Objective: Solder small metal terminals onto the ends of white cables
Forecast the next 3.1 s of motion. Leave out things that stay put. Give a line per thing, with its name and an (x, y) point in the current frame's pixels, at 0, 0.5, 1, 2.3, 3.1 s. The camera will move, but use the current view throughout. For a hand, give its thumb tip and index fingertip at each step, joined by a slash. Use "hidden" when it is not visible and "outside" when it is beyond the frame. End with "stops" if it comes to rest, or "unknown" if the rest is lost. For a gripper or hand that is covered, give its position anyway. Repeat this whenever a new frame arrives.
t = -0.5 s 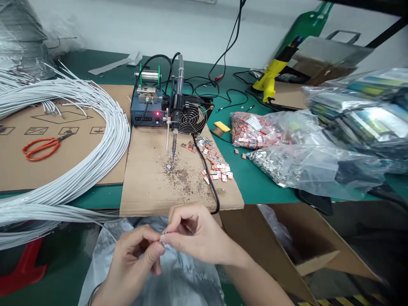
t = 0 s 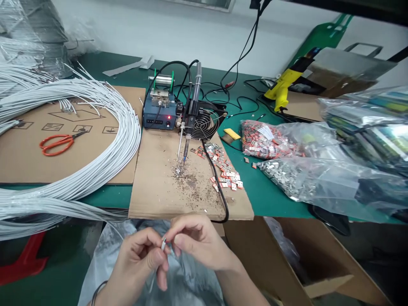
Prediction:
white cable: (163, 246) (169, 256) (166, 250) (159, 236) (149, 244)
left hand: (165, 247)/(165, 255) (170, 259)/(166, 276) (166, 250)/(166, 261) (163, 236)/(155, 249) (151, 244)/(146, 258)
right hand: (171, 243)/(162, 247) (166, 253)/(163, 260) (169, 249)/(156, 250) (161, 236)/(168, 244) (149, 247)/(156, 247)

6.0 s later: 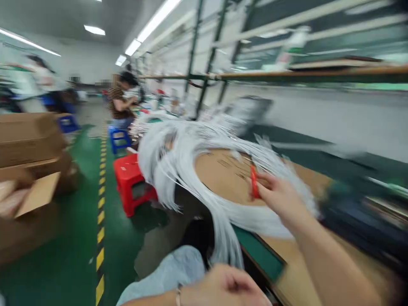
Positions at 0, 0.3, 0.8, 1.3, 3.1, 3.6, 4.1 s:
white cable: hidden (276, 291) outside outside outside outside hidden
orange-handled scissors: (254, 180) outside outside outside hidden hidden hidden
left hand: (269, 290)/outside (284, 291)/(274, 304) outside outside outside outside unknown
right hand: (260, 181)/(259, 190) outside outside outside unknown

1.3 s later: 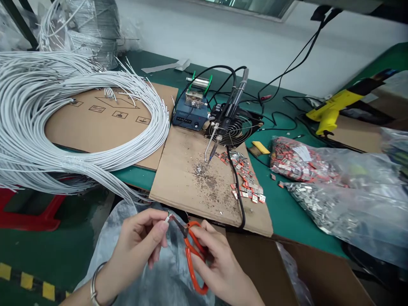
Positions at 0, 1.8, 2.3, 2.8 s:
white cable: (167, 219) (148, 228) (175, 215) hidden
orange-handled scissors: (193, 247) hidden (312, 250) (318, 220)
left hand: (167, 220)/(170, 222) (173, 226)/(145, 240) (181, 217)/(180, 227) unknown

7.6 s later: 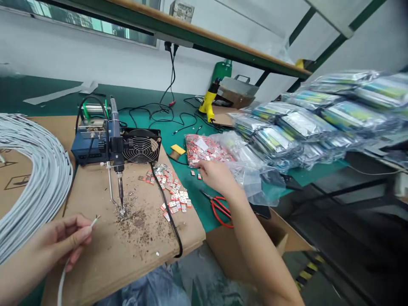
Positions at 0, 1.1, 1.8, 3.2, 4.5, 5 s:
white cable: (62, 279) (76, 266) (82, 262) (84, 255) (72, 264) (75, 263)
small metal and orange USB terminal: hidden (184, 171) (128, 206) stops
left hand: (100, 228)/(90, 236) (119, 213)/(118, 218) (122, 215)/(124, 221) (123, 211)/(121, 216) (121, 212)/(124, 220) (121, 212)/(123, 220)
right hand: (201, 169)/(194, 168) (181, 174)/(183, 174) (124, 207)/(127, 208) (123, 207)/(128, 205) (123, 210)/(128, 207) (125, 206)/(128, 206)

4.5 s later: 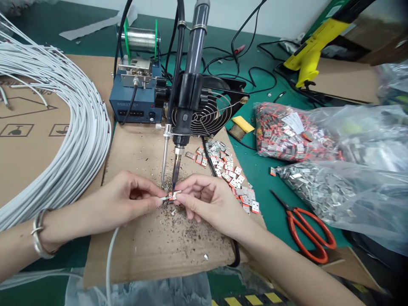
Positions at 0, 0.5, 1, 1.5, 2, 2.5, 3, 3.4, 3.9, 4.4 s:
white cable: (111, 250) (113, 250) (114, 250) (114, 251) (111, 253) (110, 257) (111, 257) (110, 257) (110, 261) (111, 262)

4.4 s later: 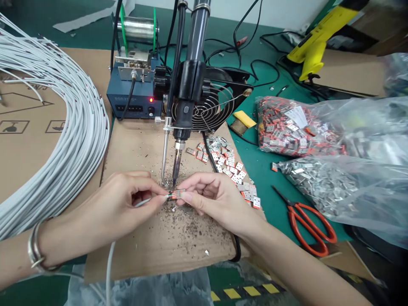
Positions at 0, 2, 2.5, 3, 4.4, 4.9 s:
white cable: hidden (17, 190) (107, 255) outside outside outside
left hand: (164, 197)/(169, 204) (21, 196)/(22, 186) unknown
right hand: (176, 199)/(177, 194) outside unknown

